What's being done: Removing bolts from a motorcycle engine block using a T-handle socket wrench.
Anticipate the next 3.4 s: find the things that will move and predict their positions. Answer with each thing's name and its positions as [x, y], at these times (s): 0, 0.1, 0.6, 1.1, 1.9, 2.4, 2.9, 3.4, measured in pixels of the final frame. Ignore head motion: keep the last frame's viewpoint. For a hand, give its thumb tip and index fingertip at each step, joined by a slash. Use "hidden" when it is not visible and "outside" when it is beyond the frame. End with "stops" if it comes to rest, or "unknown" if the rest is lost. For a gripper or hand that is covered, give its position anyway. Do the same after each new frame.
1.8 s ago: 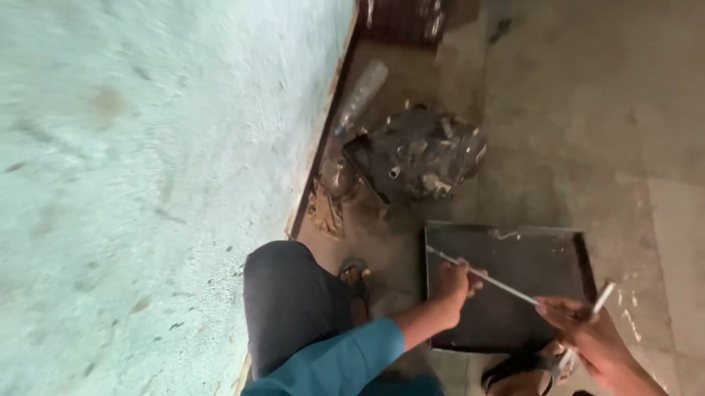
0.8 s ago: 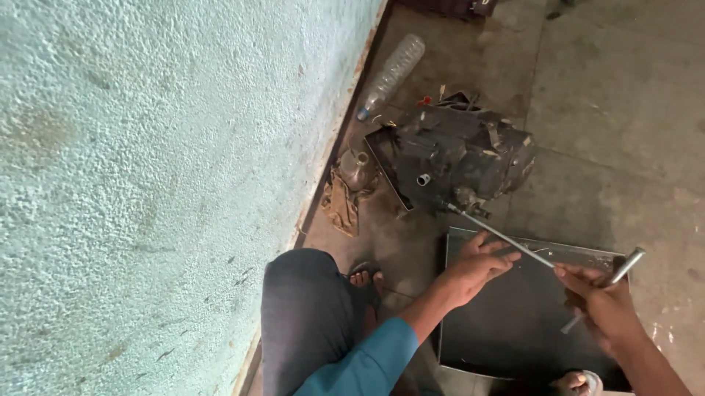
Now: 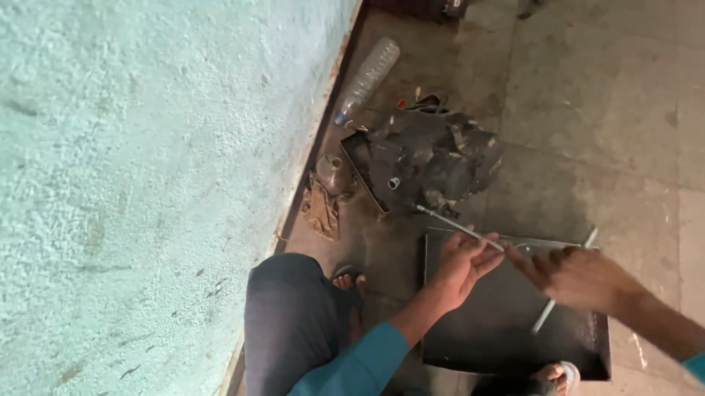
left hand: [480, 239]/[476, 227] [475, 231]/[477, 229] [480, 226]/[482, 222] [484, 232]/[487, 224] [478, 222]/[483, 222] [475, 224]/[482, 224] [472, 219]/[480, 219] [471, 218]/[479, 216]
right hand: [555, 269]/[511, 240] [551, 263]/[508, 242] [560, 292]/[545, 252] [541, 320]/[521, 308] [560, 313]/[543, 289] [551, 307]/[536, 280] [566, 293]/[577, 258] [534, 313]/[513, 317]

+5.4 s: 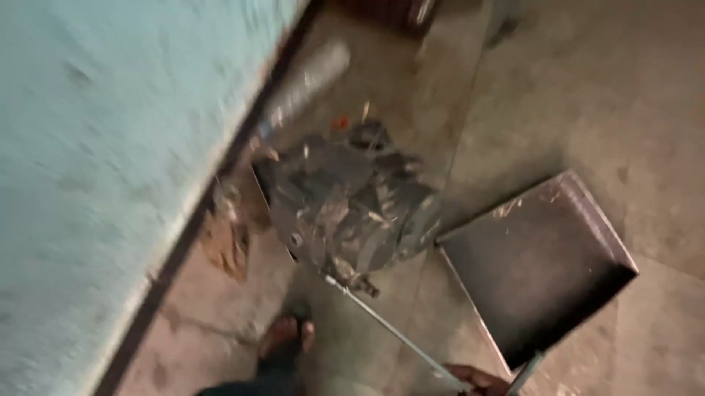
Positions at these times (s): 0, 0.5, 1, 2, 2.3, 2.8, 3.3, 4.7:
metal T-handle socket wrench: hidden hidden [425, 324] [435, 330] [429, 346] [419, 353] [423, 346] [435, 351]

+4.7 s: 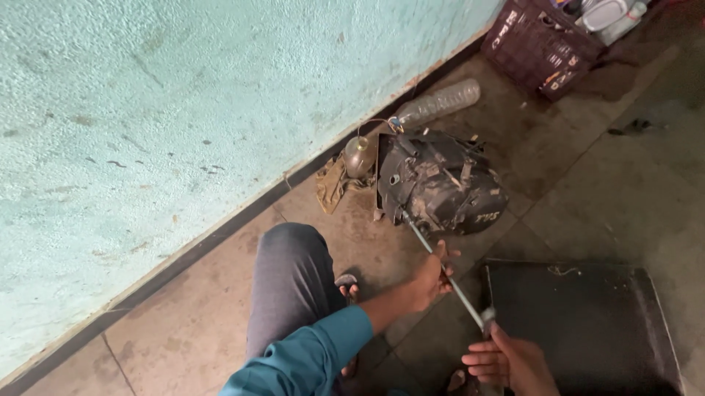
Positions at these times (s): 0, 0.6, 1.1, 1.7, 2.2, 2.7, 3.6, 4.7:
metal T-handle socket wrench: [453, 284] [452, 274] [446, 277] [443, 281] [438, 284] [437, 279] [444, 281] [433, 282]
left hand: [441, 241]/[460, 256] [451, 256]/[452, 255] [443, 253]/[451, 251] [442, 251]/[453, 252] [436, 249]/[446, 251] [432, 247]/[442, 247] [436, 254]/[449, 254] [433, 243]/[444, 248]
right hand: [496, 323]/[476, 348] [483, 329]/[481, 312] [477, 325]/[471, 311] [451, 345]/[453, 330] [479, 328]/[476, 312] [464, 348]/[461, 337] [486, 332]/[528, 323] [438, 357]/[433, 339]

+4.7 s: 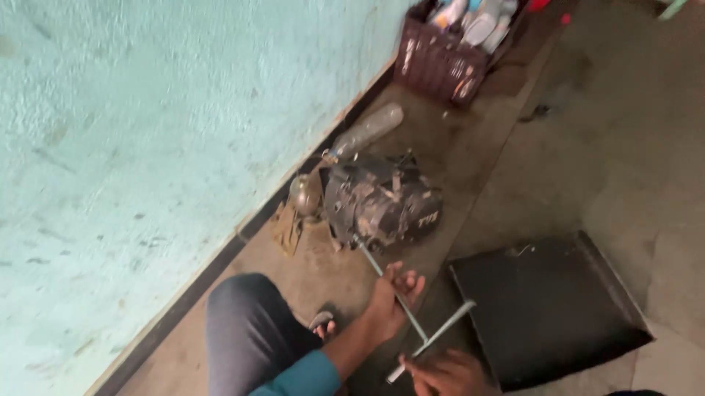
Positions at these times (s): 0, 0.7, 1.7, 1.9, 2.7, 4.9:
metal T-handle socket wrench: [398, 299] [405, 284] [407, 286] [410, 285] [415, 287] [380, 298]
left hand: [391, 261]/[402, 264] [389, 256]/[404, 255] [396, 256]/[407, 256] [399, 258]/[408, 260] [412, 271]/[412, 259] unknown
right hand: [417, 371]/[407, 355] [437, 326]/[437, 331] [435, 323]/[437, 305] [435, 322]/[437, 306] [449, 325]/[439, 312] [444, 301]/[441, 288]

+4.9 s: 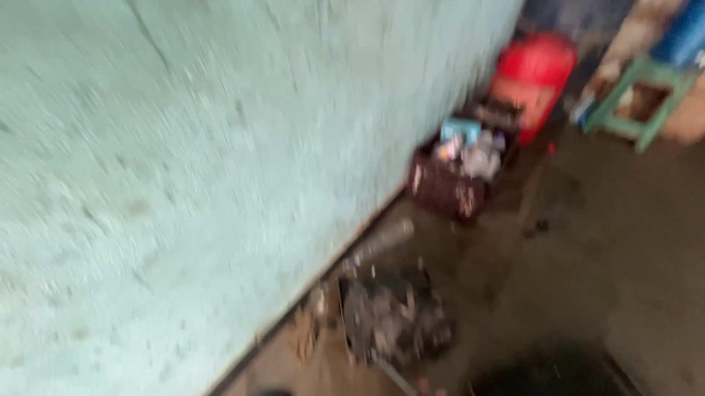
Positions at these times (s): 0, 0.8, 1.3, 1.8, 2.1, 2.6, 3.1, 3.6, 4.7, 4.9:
metal T-handle socket wrench: [397, 378] [430, 372] outside outside outside [377, 394] [388, 393] [420, 387] [430, 332] [428, 337]
right hand: [463, 384]/[460, 369] outside outside [386, 327]/[389, 319] [390, 329]/[390, 323] [456, 363]/[460, 361] outside outside [449, 353]/[429, 346] [459, 359]/[447, 364]

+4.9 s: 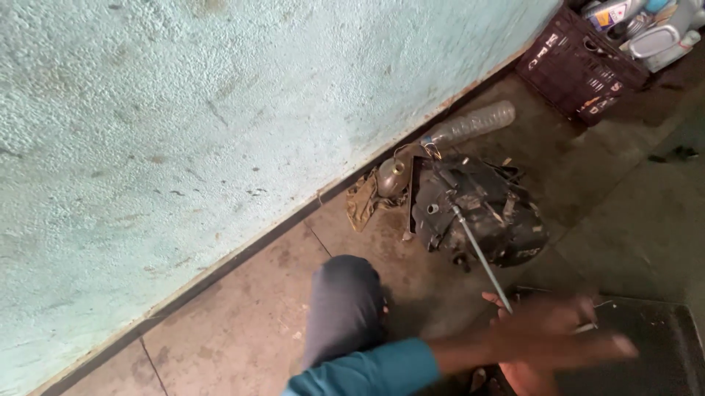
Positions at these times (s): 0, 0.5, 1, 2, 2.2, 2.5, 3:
left hand: [609, 338]/[572, 316] [595, 362]/[536, 354] [500, 354]/[495, 368] [489, 255]/[501, 273] [498, 259]/[507, 280] [498, 268]/[512, 287] [497, 270]/[509, 283]
right hand: [520, 310]/[504, 310] [500, 319]/[498, 303] [508, 340]/[502, 297] [549, 328]/[519, 311] [528, 327]/[517, 312] [517, 304]/[495, 296] [519, 320]/[521, 295]

